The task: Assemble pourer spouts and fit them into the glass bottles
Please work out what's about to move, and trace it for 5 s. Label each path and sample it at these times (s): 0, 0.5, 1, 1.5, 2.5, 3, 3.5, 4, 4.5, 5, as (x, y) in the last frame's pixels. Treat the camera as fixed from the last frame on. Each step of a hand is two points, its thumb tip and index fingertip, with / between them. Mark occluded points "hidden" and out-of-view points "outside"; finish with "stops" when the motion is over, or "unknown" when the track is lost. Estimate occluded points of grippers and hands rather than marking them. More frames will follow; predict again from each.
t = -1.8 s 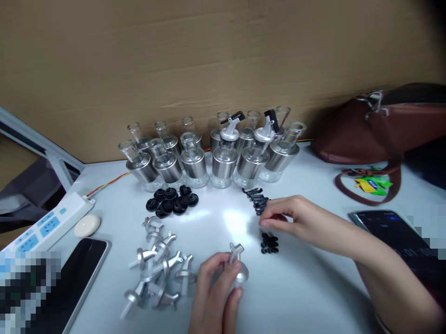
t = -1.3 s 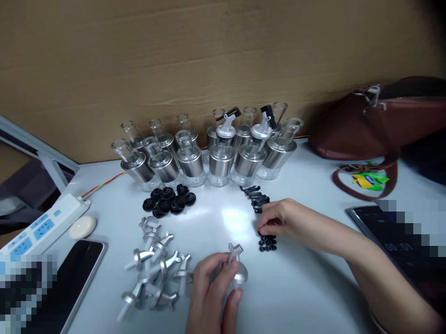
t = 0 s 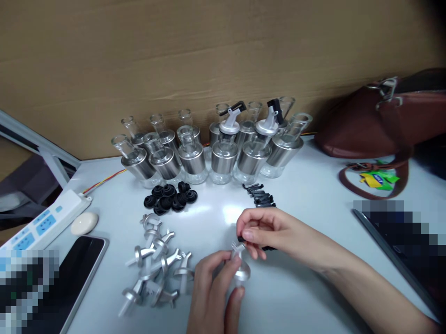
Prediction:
silver pourer spout: (240, 263) (238, 263) (237, 261) (238, 261) (241, 268) (242, 268) (235, 244) (238, 237) stops
small black spout cap: (241, 238) (243, 241) (241, 237) (242, 241) (247, 248) (252, 253) hidden hidden hidden hidden
black ribbed rubber stopper: hidden hidden hidden hidden hidden hidden hidden hidden (206, 226) (217, 237)
left hand: (227, 283)/(238, 262) (226, 282)/(231, 258) (225, 282)/(233, 258) (223, 283)/(235, 261) (232, 289)/(238, 260) (231, 288)/(236, 260) (190, 227)/(192, 211) (184, 213)/(192, 204) (210, 237)/(203, 221) (226, 248)/(218, 230)
right hand: (235, 231)/(240, 240) (239, 243)/(238, 239) (236, 242)/(234, 237) (237, 248)/(238, 244) (243, 243)/(233, 252) (254, 260)/(236, 254) (238, 240)/(238, 233) (240, 229)/(241, 226) (245, 230)/(250, 227) (242, 234)/(253, 234)

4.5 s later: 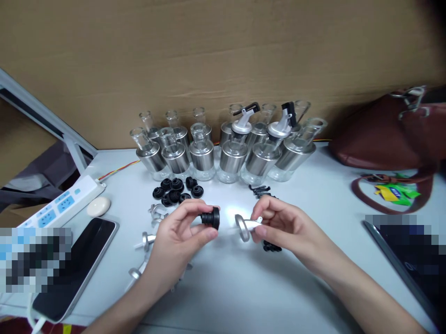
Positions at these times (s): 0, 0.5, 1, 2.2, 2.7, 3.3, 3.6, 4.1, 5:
silver pourer spout: (245, 227) (241, 228) (242, 231) (238, 241) (234, 235) (229, 232) (230, 232) (228, 231) (230, 243)
black ribbed rubber stopper: (211, 218) (221, 229) (225, 230) (229, 241) (225, 238) (229, 241) (230, 239) (228, 238) (231, 252)
left hand: (214, 228)/(209, 213) (229, 239)/(223, 222) (222, 239)/(229, 222) (228, 250)/(237, 241) (233, 247)/(231, 232) (222, 249)/(235, 226) (226, 244)/(232, 226) (221, 247)/(234, 225) (218, 266)/(224, 259)
right hand: (248, 225)/(254, 224) (246, 229)/(256, 230) (242, 232)/(251, 231) (233, 245)/(241, 245) (234, 241)/(224, 229) (232, 248)/(224, 230) (234, 249)/(229, 229) (233, 252)/(228, 230) (237, 268)/(221, 254)

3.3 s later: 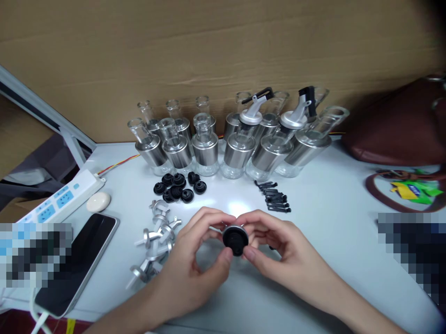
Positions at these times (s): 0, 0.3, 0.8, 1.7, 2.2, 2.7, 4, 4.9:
silver pourer spout: (236, 232) (237, 231) (234, 230) (236, 243) (232, 228) (234, 226) (224, 243) (223, 263)
small black spout cap: hidden hidden hidden hidden hidden (225, 207) (233, 223) (236, 244)
black ribbed rubber stopper: (236, 241) (237, 239) (234, 237) (237, 253) (233, 240) (235, 243) (213, 250) (210, 270)
black flip lever: hidden hidden hidden hidden hidden hidden (252, 250) (238, 261)
left hand: (228, 249)/(242, 227) (232, 245)/(239, 226) (226, 247)/(241, 225) (223, 267)/(231, 261) (220, 248)/(223, 238) (238, 251)/(247, 226) (209, 260)/(233, 249) (237, 258)/(229, 263)
right hand: (238, 249)/(229, 229) (241, 250)/(235, 228) (240, 252)/(234, 229) (243, 269)/(226, 254) (236, 246)/(225, 230) (242, 247)/(236, 239) (257, 250)/(252, 247) (241, 258)/(244, 254)

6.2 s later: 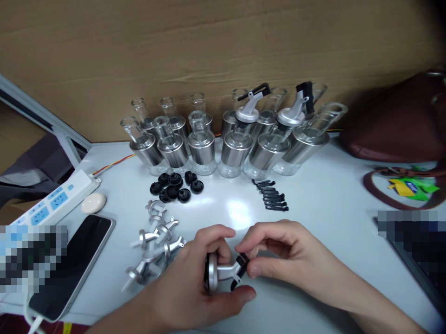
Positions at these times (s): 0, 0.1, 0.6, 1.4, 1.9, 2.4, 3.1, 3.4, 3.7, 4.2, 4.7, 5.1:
silver pourer spout: (221, 271) (221, 270) (222, 267) (221, 272) (223, 275) (224, 257) (226, 265) (224, 262) (226, 261) (225, 264) (236, 244) (274, 211)
black ribbed rubber stopper: (206, 272) (206, 271) (207, 268) (207, 272) (209, 273) (211, 253) hidden hidden hidden (210, 267) (223, 248) (264, 219)
black flip lever: (240, 270) (239, 269) (241, 268) (239, 275) (241, 279) (242, 266) (244, 267) (243, 267) (244, 266) (244, 273) (251, 235) (289, 199)
left hand: (250, 289)/(237, 236) (251, 293)/(235, 235) (256, 308)/(234, 234) (242, 297)/(224, 253) (237, 299)/(227, 255) (244, 286)/(236, 248) (243, 280)/(241, 248) (240, 271)/(236, 242) (241, 273)/(233, 238) (244, 277)/(229, 235) (240, 262)/(230, 242) (191, 146)/(182, 109)
right hand: (240, 272)/(236, 260) (240, 272)/(236, 258) (238, 268)/(234, 256) (236, 278)/(234, 269) (236, 285)/(230, 276) (238, 263)/(239, 264) (239, 272)/(248, 270) (239, 275)/(252, 277) (245, 261)/(249, 269) (250, 277)/(255, 273) (248, 255)/(238, 229) (285, 199)/(277, 201)

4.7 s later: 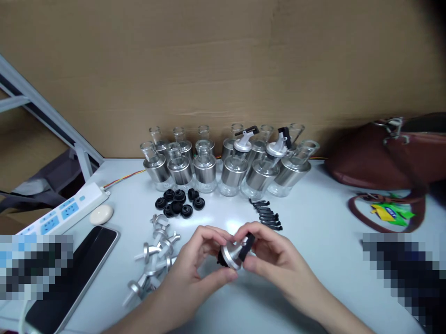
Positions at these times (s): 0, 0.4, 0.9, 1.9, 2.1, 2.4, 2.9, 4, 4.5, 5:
silver pourer spout: (233, 254) (265, 226) (281, 220) (247, 217) (244, 215) (244, 218) (249, 225) (246, 231) (206, 159) (210, 134)
black ribbed rubber stopper: (223, 258) (257, 232) (278, 232) (243, 229) (241, 227) (242, 229) (247, 237) (243, 242) (209, 177) (211, 146)
black flip lever: (246, 247) (276, 216) (283, 204) (251, 202) (246, 201) (245, 202) (246, 208) (246, 215) (201, 137) (207, 120)
glass bottle with steel sleeve: (206, 169) (206, 169) (207, 172) (237, 298) (235, 297) (235, 297) (236, 302) (232, 297) (214, 232) (212, 174)
left hand: (237, 272)/(229, 253) (199, 168)/(194, 142) (204, 152)/(190, 129) (247, 234)/(233, 211) (246, 236)/(238, 212) (245, 238)/(241, 215) (250, 248)/(242, 228) (247, 242)/(236, 234) (213, 178)/(193, 168) (215, 146)/(202, 141)
right hand: (243, 261)/(236, 241) (272, 215)/(268, 218) (288, 206)/(278, 195) (250, 248)/(251, 218) (246, 252)/(250, 217) (247, 251)/(249, 220) (251, 256)/(250, 225) (252, 248)/(262, 216) (288, 213)/(286, 192) (292, 211)/(282, 200)

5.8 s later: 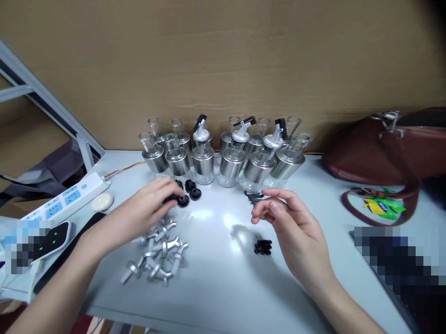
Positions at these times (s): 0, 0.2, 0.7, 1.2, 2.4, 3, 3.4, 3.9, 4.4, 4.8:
small black spout cap: hidden hidden hidden hidden hidden (259, 222) (246, 218) (244, 222) stops
silver pourer spout: (164, 230) (164, 230) (171, 228) (229, 234) (226, 227) (225, 229) (228, 231) stops
small black spout cap: hidden hidden hidden hidden (268, 243) (259, 222) (246, 218) (244, 222) stops
left hand: (176, 200)/(184, 199) (159, 220)/(170, 226) (168, 222)/(172, 229) (217, 233)/(230, 240) (214, 242)/(223, 227) (214, 242)/(224, 228) (216, 243)/(229, 229) (218, 246)/(230, 233) (218, 245)/(232, 229) (218, 246)/(235, 229)
right hand: (272, 201)/(264, 197) (267, 199)/(261, 198) (264, 197)/(258, 196) (233, 220)/(230, 224) (274, 239)/(270, 244) (262, 225)/(261, 229) (245, 221)/(245, 216) (240, 224)/(244, 222) (239, 224)/(244, 228) (242, 224)/(244, 228)

